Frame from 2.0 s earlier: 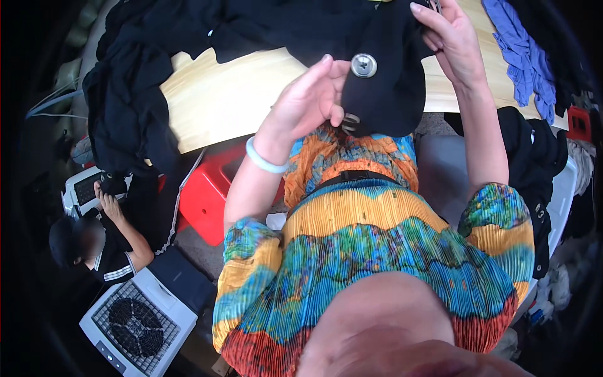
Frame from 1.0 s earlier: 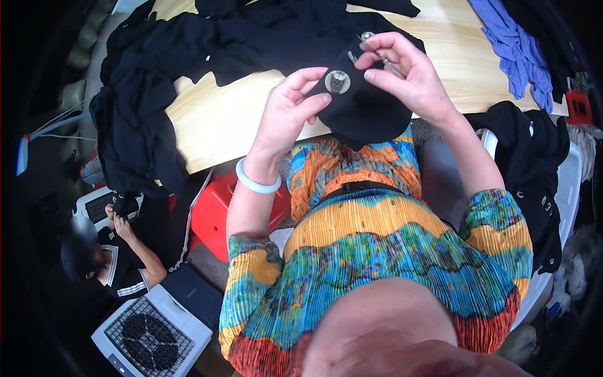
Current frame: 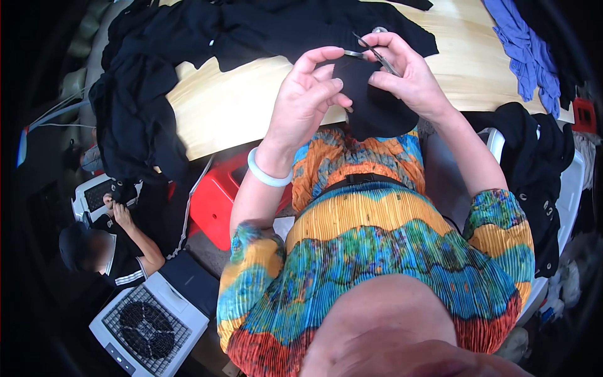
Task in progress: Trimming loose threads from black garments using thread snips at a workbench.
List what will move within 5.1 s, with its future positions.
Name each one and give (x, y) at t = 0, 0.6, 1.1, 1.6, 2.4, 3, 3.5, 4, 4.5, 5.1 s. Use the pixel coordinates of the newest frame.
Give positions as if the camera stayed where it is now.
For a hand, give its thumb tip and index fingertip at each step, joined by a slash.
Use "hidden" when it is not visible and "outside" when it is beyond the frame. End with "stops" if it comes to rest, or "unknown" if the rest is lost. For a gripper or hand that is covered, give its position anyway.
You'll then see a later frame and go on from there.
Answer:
black buttoned cardigan: (344, 58) (342, 52) (342, 51) (342, 48) (350, 59) (349, 57) (355, 59) (350, 46) (349, 43) (356, 44)
metal thread snips: (379, 57) (383, 59) (376, 66) (368, 75) (406, 58) (381, 61) (409, 16) (404, 31) (382, 42) (385, 35)
left hand: (340, 81)/(341, 51) (349, 73)/(346, 63) (335, 64)/(339, 68) (345, 69)/(349, 68) (340, 86)/(330, 59) (350, 92)/(346, 62) (327, 67)/(350, 68) (333, 81)/(338, 46) (337, 83)/(338, 51) (330, 76)/(330, 64)
right hand: (372, 78)/(363, 41) (371, 76)/(367, 45) (380, 82)/(380, 70) (378, 77)/(374, 86) (395, 70)/(391, 53) (367, 69)/(361, 47) (389, 25)/outside (390, 47)/(382, 8) (378, 71)/(360, 21) (375, 58)/(366, 23)

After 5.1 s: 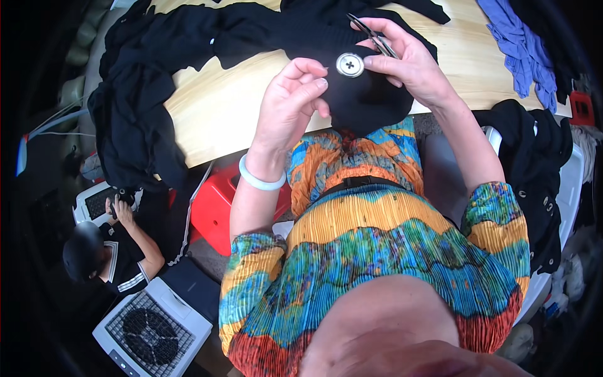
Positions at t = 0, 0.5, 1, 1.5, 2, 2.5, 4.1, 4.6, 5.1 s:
black buttoned cardigan: (347, 49) (336, 53) (329, 50) (334, 44) (331, 45) (334, 47) (326, 38) stops
metal thread snips: (375, 38) (357, 51) (358, 52) (356, 75) (357, 71) (381, 52) (371, 41) (361, 71) (361, 69)
left hand: (321, 82)/(322, 70) (324, 78)/(325, 63) (334, 72)/(334, 67) (329, 61)/(334, 64) (337, 70)/(339, 67) (321, 56)/(326, 57) (334, 64)/(332, 53) (325, 57)/(329, 56) (342, 65)/(344, 63)
right hand: (366, 61)/(356, 27) (357, 67)/(348, 58) (357, 69)/(348, 60) (367, 80)/(358, 84) (368, 72)/(362, 83) (365, 67)/(367, 46) (361, 65)/(352, 39) (373, 80)/(365, 79) (373, 70)/(364, 79)

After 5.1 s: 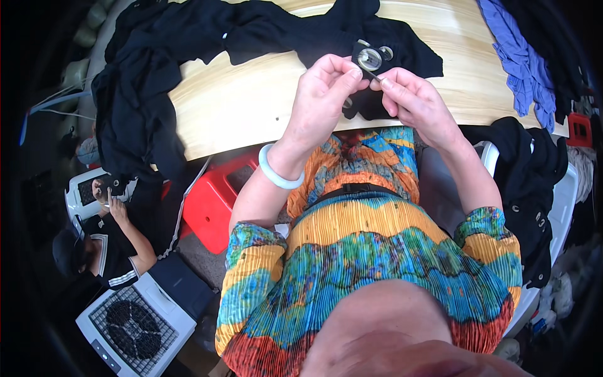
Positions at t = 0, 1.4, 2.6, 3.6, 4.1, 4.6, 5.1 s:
black buttoned cardigan: (347, 45) (354, 49) (358, 49) (358, 52) (361, 55) (363, 58) (371, 60)
metal thread snips: (374, 77) (405, 45) (402, 58) (367, 74) (376, 77) (402, 46) (418, 36)
left hand: (357, 71)/(358, 70) (359, 85)/(350, 66) (371, 89)/(368, 66) (335, 60)/(336, 57) (335, 67)/(342, 66) (317, 50)/(321, 49) (355, 86)/(361, 61)
right hand: (386, 79)/(375, 87) (384, 59)/(383, 47) (389, 71)/(386, 51) (370, 84)/(375, 68) (377, 86)/(379, 73) (392, 60)/(393, 39) (406, 48)/(404, 37)

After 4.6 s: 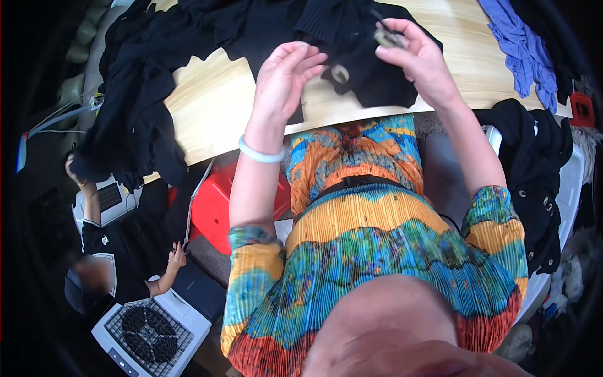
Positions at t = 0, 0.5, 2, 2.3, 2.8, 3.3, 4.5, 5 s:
metal thread snips: (390, 33) (405, 21) (390, 41) (377, 45) (376, 40) (376, 76) (371, 82) (381, 56)
left hand: (302, 45)/(307, 44) (344, 79)/(348, 52) (352, 94)/(338, 71) (359, 86)/(359, 73) (353, 73)/(351, 69) (343, 66)/(347, 66) (337, 65)/(339, 66) (360, 81)/(358, 56)
right hand: (380, 48)/(379, 26) (394, 34)/(391, 23) (389, 62)/(376, 27) (382, 66)/(364, 43) (381, 61)/(362, 41) (390, 81)/(382, 80) (385, 83)/(377, 92) (378, 76)/(369, 34)

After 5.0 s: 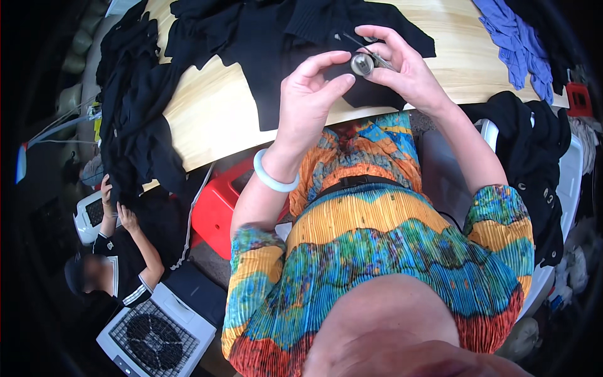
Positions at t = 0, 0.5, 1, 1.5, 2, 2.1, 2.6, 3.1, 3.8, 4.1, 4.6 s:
black buttoned cardigan: (339, 43) (337, 46) (340, 52) (349, 69) (350, 82) (349, 83) (344, 81) (341, 47) (349, 27) (363, 13) outside
metal thread snips: (371, 54) (368, 58) (372, 47) (358, 54) (355, 62) (353, 64) (357, 53) (402, 40) outside hidden hidden
left hand: (351, 80)/(348, 55) (348, 74)/(346, 66) (336, 73)/(336, 63) (308, 75)/(315, 64) (321, 88)/(326, 73) (321, 89)/(328, 71) (310, 88)/(327, 65) (312, 69)/(307, 59) (323, 24)/(312, 1) (328, 17)/outside unknown
right hand: (369, 74)/(359, 32) (362, 73)/(352, 38) (370, 73)/(356, 40) (356, 76)/(341, 45) (356, 79)/(336, 46) (356, 76)/(338, 51) (354, 86)/(333, 45) (398, 50)/(402, 47) (416, 14)/outside unknown

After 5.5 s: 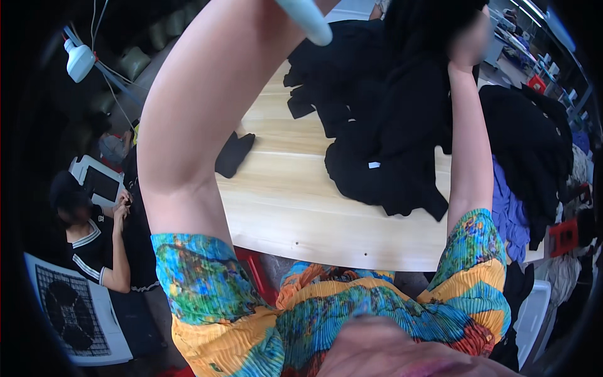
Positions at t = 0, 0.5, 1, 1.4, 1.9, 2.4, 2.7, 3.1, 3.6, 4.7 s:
black buttoned cardigan: (419, 57) (393, 101) (362, 84) (362, 84) (362, 84) (362, 84) (362, 84) (362, 84) hidden hidden
metal thread snips: hidden hidden hidden hidden hidden hidden (378, 154) (400, 152) (443, 147) (443, 186)
black buttoned cardigan: hidden hidden (198, 134) (198, 134) (214, 125) (187, 119) (166, 112) (268, 196) (325, 256) (353, 234)
right hand: (467, 9)/outside (436, 39)/(439, 36) (390, 106)/(386, 96) (403, 118)/(401, 110) (416, 118)/(415, 109) (404, 112)/(405, 106) (382, 148)/(379, 137) (380, 160)/(379, 153) (425, 146)/(425, 125) (422, 191)/(429, 165)

